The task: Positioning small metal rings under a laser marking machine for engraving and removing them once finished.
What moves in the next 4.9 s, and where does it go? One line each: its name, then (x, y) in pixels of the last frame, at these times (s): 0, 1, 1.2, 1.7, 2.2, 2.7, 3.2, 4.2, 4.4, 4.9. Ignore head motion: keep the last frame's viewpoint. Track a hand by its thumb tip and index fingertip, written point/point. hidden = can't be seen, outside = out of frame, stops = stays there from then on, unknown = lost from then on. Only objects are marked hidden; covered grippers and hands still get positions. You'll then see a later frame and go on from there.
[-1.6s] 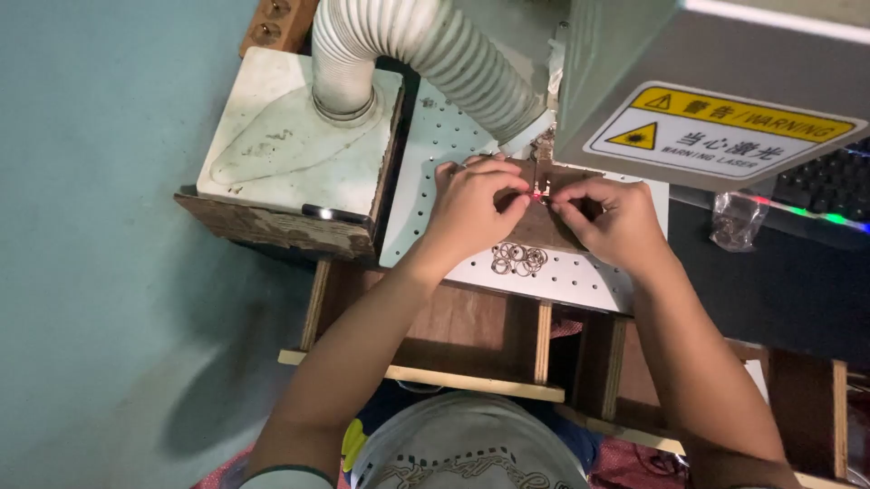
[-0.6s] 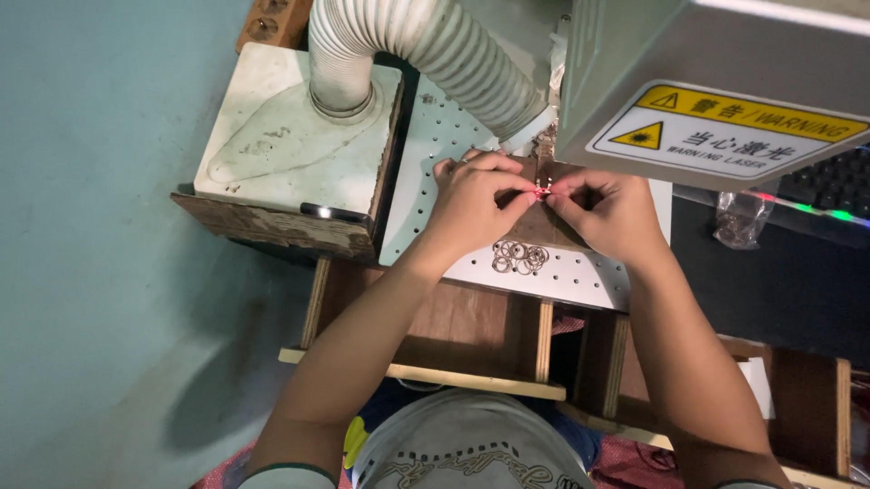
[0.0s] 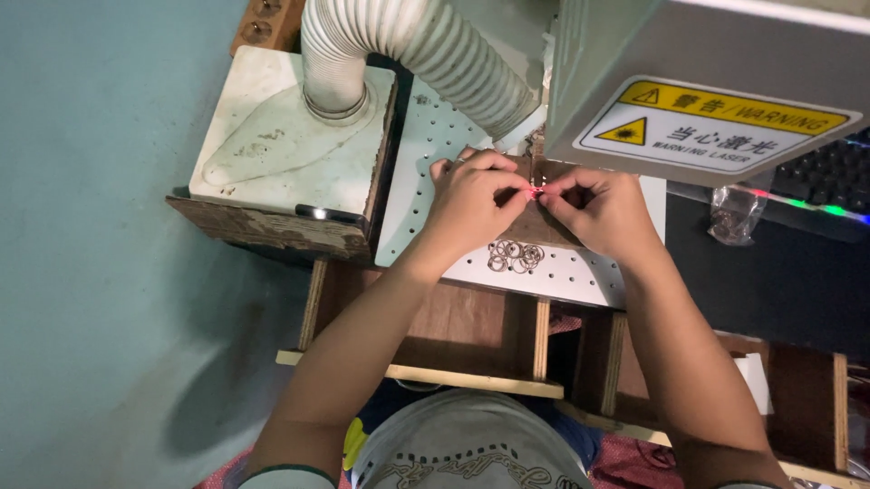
small metal ring: (536, 192) (534, 187) (534, 187) (534, 187) (534, 187) (534, 187) (534, 187) (575, 250) (599, 282) (616, 341)
brown wooden block jig with metal clip: (536, 209) (529, 197) stops
left hand: (524, 196)/(526, 193) (491, 238)/(469, 169) (489, 238)/(469, 171) (492, 234)/(469, 166) (492, 235)/(470, 168) (491, 235)/(469, 168) (488, 238)/(464, 165) (565, 259)/(566, 244) (588, 299)/(604, 277) (601, 340)/(600, 323)
right hand: (550, 201)/(546, 194) (555, 253)/(578, 181) (556, 251)/(579, 181) (558, 249)/(582, 179) (557, 248)/(579, 179) (557, 249)/(582, 178) (558, 253)/(583, 179) (574, 251)/(582, 246) (595, 291)/(634, 268) (617, 336)/(694, 338)

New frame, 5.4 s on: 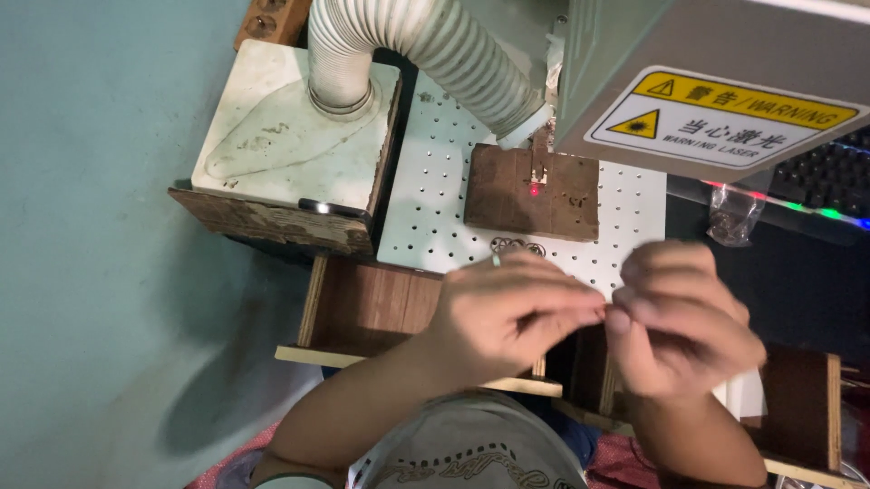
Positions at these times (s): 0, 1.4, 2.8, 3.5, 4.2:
small metal ring: hidden (533, 218) (538, 186) stops
left hand: (596, 317)/(597, 304) (529, 223)/(524, 221) (523, 191)/(529, 182) (527, 187)/(526, 185) (511, 223)/(483, 149)
right hand: (612, 311)/(627, 303) (537, 223)/(544, 211) (550, 192)/(549, 187) (547, 188)/(548, 184) (552, 246)/(582, 153)

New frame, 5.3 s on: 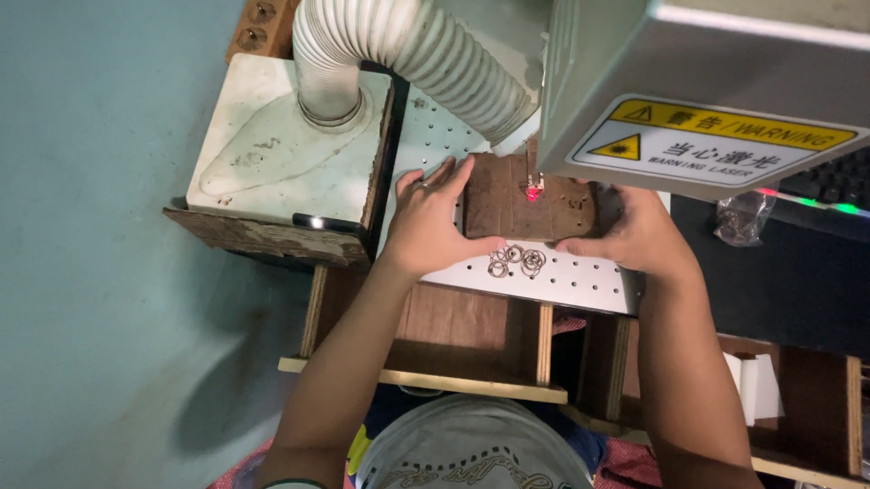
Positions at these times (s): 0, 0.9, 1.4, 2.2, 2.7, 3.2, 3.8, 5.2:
small metal ring: hidden hidden hidden hidden hidden hidden (534, 214) (535, 195)
left hand: (503, 247)/(469, 158) (510, 250)/(467, 152) (498, 228)/(471, 155) (541, 269)/(536, 264) (522, 275)/(527, 274) (520, 270)/(521, 271) (532, 217)/(529, 208) (520, 199)/(520, 194)
right hand: (558, 256)/(575, 185) (560, 256)/(590, 152) (569, 197)/(569, 153) (577, 152)/(582, 136) (587, 163)/(589, 148) (593, 170)/(593, 149) (549, 228)/(561, 219) (551, 200)/(551, 193)

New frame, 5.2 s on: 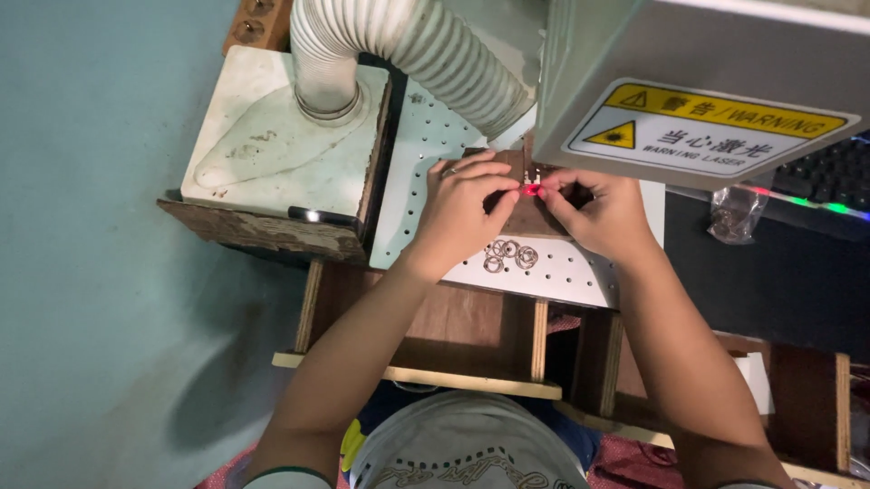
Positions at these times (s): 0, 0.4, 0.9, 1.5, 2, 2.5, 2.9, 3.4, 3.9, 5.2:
small metal ring: (531, 190) (530, 189) (531, 187) (531, 187) (531, 187) (531, 187) (531, 187) (555, 237) (600, 329) hidden
left hand: (517, 194)/(517, 189) (522, 191)/(523, 186) (505, 214)/(484, 157) (502, 235)/(464, 157) (501, 235)/(465, 155) (500, 233)/(461, 155) (502, 236)/(466, 158) (521, 228)/(518, 206) (582, 324)/(586, 314) (519, 226)/(522, 207)
right hand: (548, 195)/(548, 188) (542, 193)/(542, 185) (562, 212)/(590, 150) (551, 249)/(575, 160) (554, 256)/(575, 168) (571, 228)/(597, 156) (573, 188)/(567, 159) (550, 201)/(550, 204) (596, 330)/(670, 317) (582, 173)/(581, 170)

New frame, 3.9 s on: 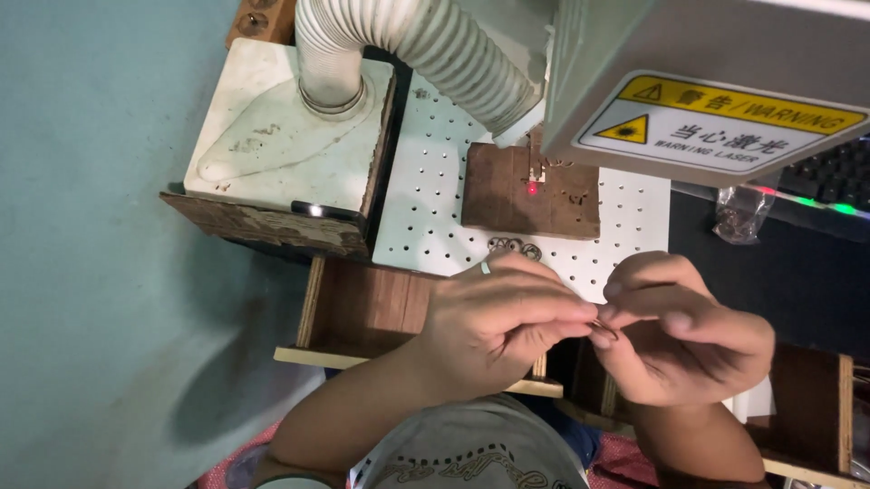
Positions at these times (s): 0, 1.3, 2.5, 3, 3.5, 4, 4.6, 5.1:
small metal ring: hidden hidden (526, 212) (533, 200) (534, 188) stops
left hand: (586, 323)/(589, 313) (522, 223)/(526, 205) (517, 216)/(523, 200) (527, 203)/(525, 193) (523, 191)/(523, 185) (522, 186)/(524, 181) (511, 213)/(496, 154) (509, 228)/(478, 142)
right hand: (599, 328)/(674, 316) (586, 171)/(585, 168) (528, 218)/(531, 216) (538, 204)/(544, 210) (550, 191)/(542, 183) (548, 188)/(544, 181) (556, 220)/(576, 156) (561, 255)/(583, 169)

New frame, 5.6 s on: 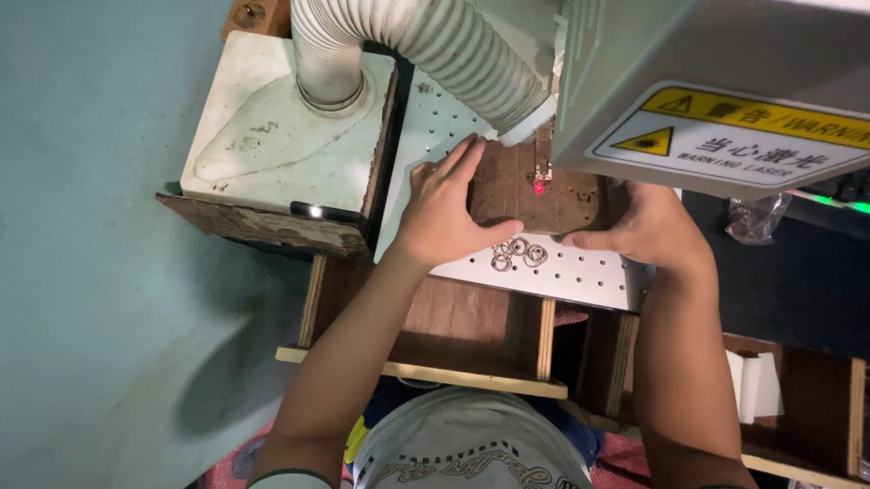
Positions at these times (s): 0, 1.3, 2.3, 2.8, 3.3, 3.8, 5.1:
small metal ring: hidden hidden hidden hidden (544, 202) (547, 193) (542, 184)
left hand: (518, 228)/(481, 140) (519, 226)/(482, 131) (510, 265)/(498, 270) (516, 257)/(509, 254) (537, 209)/(539, 201) (538, 200)/(535, 199) (530, 186)/(532, 180)
right hand: (572, 256)/(597, 168) (571, 250)/(606, 152) (574, 150)/(577, 138) (575, 162)/(579, 151) (541, 209)/(551, 200) (560, 191)/(559, 190) (556, 184)/(552, 179)

